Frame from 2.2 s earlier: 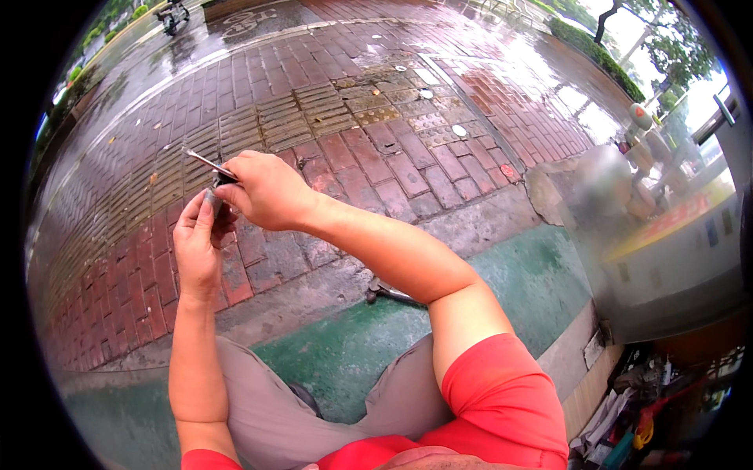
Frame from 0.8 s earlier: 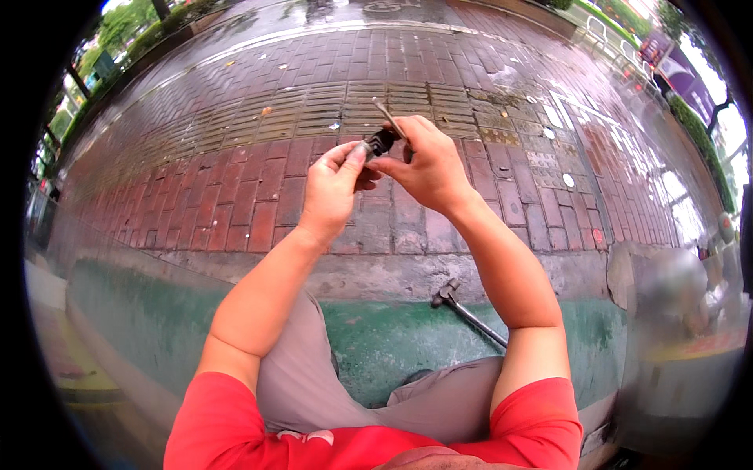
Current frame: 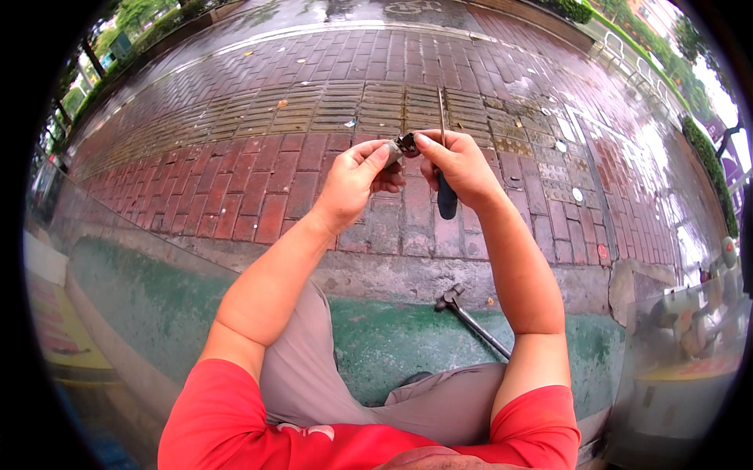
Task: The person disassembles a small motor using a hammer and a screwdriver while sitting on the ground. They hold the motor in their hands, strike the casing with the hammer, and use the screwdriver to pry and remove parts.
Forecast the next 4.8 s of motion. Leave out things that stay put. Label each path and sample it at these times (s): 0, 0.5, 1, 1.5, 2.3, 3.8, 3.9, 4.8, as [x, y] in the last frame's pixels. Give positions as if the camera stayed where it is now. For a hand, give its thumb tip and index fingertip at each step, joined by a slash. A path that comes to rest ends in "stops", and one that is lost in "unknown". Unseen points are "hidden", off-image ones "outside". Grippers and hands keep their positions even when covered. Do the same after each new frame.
small gray metal motor with black end: [398, 149] [399, 152] [394, 150] [390, 147] [393, 151] [362, 148] [363, 146] [374, 151]
flathead screwdriver with dark handle: [445, 155] [441, 159] [431, 140] [422, 146] [440, 147] [385, 135] [384, 130] [414, 144]
left hand: [383, 148]/[399, 150] [387, 148]/[400, 161] [387, 150]/[396, 157] [386, 150]/[394, 147] [391, 152]/[397, 146] [353, 148]/[358, 143] [348, 146]/[354, 142] [358, 147]/[373, 136]
right hand: [417, 136]/[408, 148] [418, 137]/[412, 155] [398, 159]/[418, 146] [398, 152]/[411, 138] [405, 157]/[414, 144] [371, 169]/[395, 150] [367, 170]/[391, 148] [391, 146]/[395, 156]

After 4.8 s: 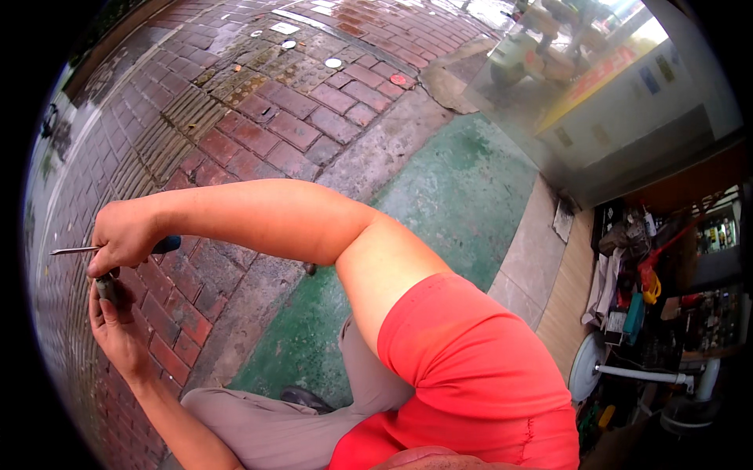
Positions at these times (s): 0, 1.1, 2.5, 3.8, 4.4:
small gray metal motor with black end: [106, 286] [98, 270] [97, 273] [101, 277] [101, 287]
flathead screwdriver with dark handle: [111, 247] [96, 250] [94, 257] [96, 258] [104, 247]
right hand: [99, 278]/[116, 268] [113, 285]/[113, 251] [110, 288]/[111, 254] [112, 294]/[112, 259] [93, 273]/[100, 267]

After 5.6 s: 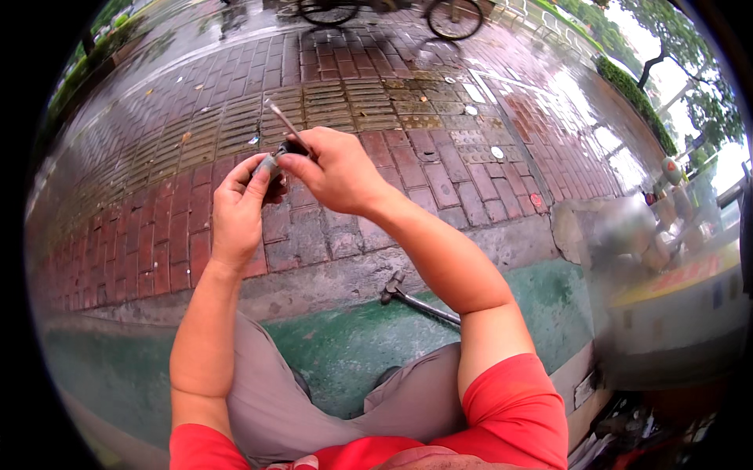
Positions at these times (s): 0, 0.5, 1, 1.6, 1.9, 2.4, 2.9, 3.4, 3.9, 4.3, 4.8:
flathead screwdriver with dark handle: [306, 146] [331, 149] [310, 146] [323, 147] [336, 152] [302, 149] [308, 145] [321, 149] [296, 147] [319, 144] [329, 151]
right hand: [285, 164]/[292, 151] [303, 153]/[292, 155] [284, 172]/[306, 151] [297, 155]/[289, 155] [302, 161]/[295, 155] [284, 178]/[302, 151] [286, 157]/[290, 158] [288, 163]/[293, 156] [275, 173]/[305, 152] [291, 153]/[291, 160] [294, 167]/[298, 165]

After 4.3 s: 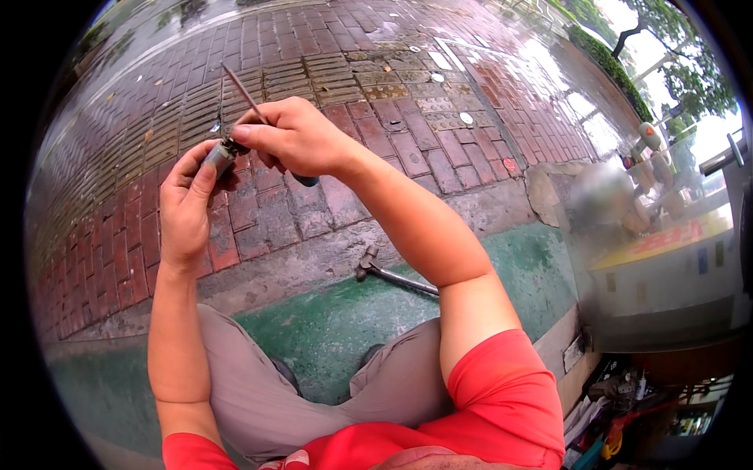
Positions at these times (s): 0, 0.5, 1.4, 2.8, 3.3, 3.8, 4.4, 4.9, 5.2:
flathead screwdriver with dark handle: [266, 122] [278, 128] [243, 139] [261, 132] [266, 131] [282, 128] [261, 122] [280, 128] [287, 125]
left hand: [209, 161]/[223, 140] [225, 159]/[238, 146] [214, 155]/[223, 145] [226, 155]/[225, 148] [221, 161]/[226, 146] [226, 159]/[237, 141] [220, 155]/[223, 143] [231, 165]/[235, 143] [226, 159]/[232, 138]
right hand: [236, 136]/[239, 143] [241, 150]/[247, 147] [227, 161]/[250, 132] [230, 171]/[260, 145] [235, 151]/[246, 140] [245, 152]/[247, 146] [229, 155]/[255, 130] [247, 141]/[244, 143] [252, 139]/[243, 130]

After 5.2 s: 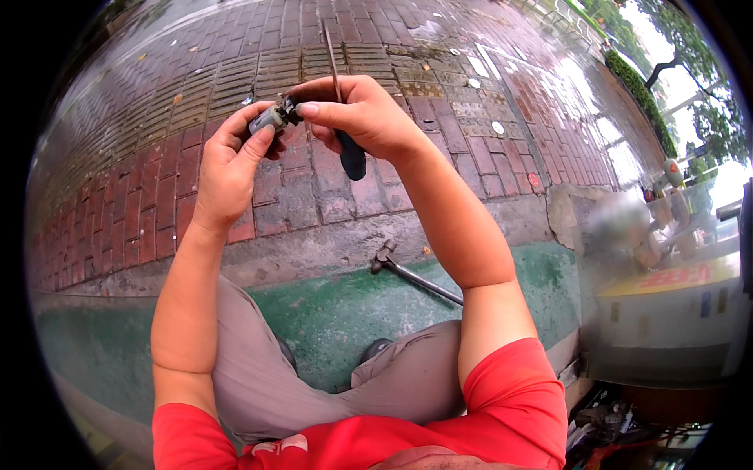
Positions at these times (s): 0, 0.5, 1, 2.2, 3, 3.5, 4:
flathead screwdriver with dark handle: [340, 103] [306, 100] [325, 102] [309, 102] [301, 107] [304, 105] [337, 107]
right hand: [303, 112]/[291, 101] [277, 123]/[299, 102] [293, 107]/[286, 116] [281, 113]/[303, 107] [279, 136]/[306, 121] [275, 128]/[300, 113] [306, 122]/[292, 114]

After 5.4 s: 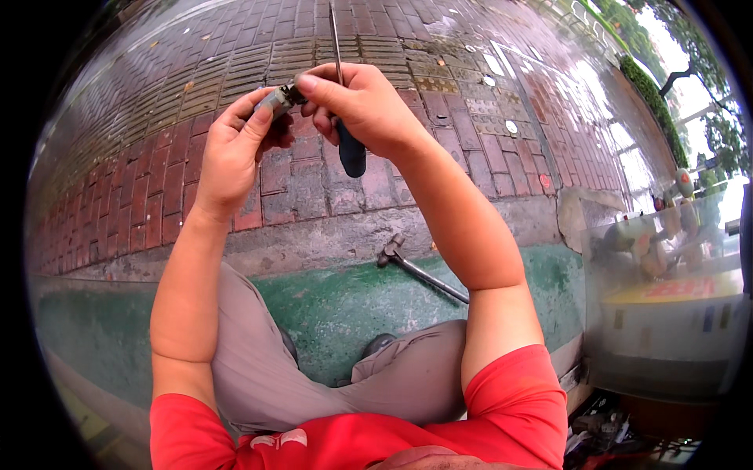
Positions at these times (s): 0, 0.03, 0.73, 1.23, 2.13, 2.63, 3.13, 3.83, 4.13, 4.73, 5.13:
small gray metal motor with black end: [277, 102] [277, 102] [271, 105] [282, 105] [268, 103] [276, 109] [275, 105] [261, 99] [271, 105] [277, 105] [278, 108]
flathead screwdriver with dark handle: [341, 89] [342, 89] [309, 92] [346, 90] [308, 89] [338, 91] [329, 81] [310, 88] [328, 82] [340, 91] [328, 92]
right hand: [300, 81]/[298, 96] [298, 84]/[300, 96] [284, 104]/[312, 92] [315, 78]/[306, 100] [285, 111]/[318, 97] [306, 92]/[300, 107] [288, 110]/[312, 95] [279, 110]/[309, 85] [295, 93]/[300, 95] [294, 99]/[301, 99] [295, 104]/[312, 105]

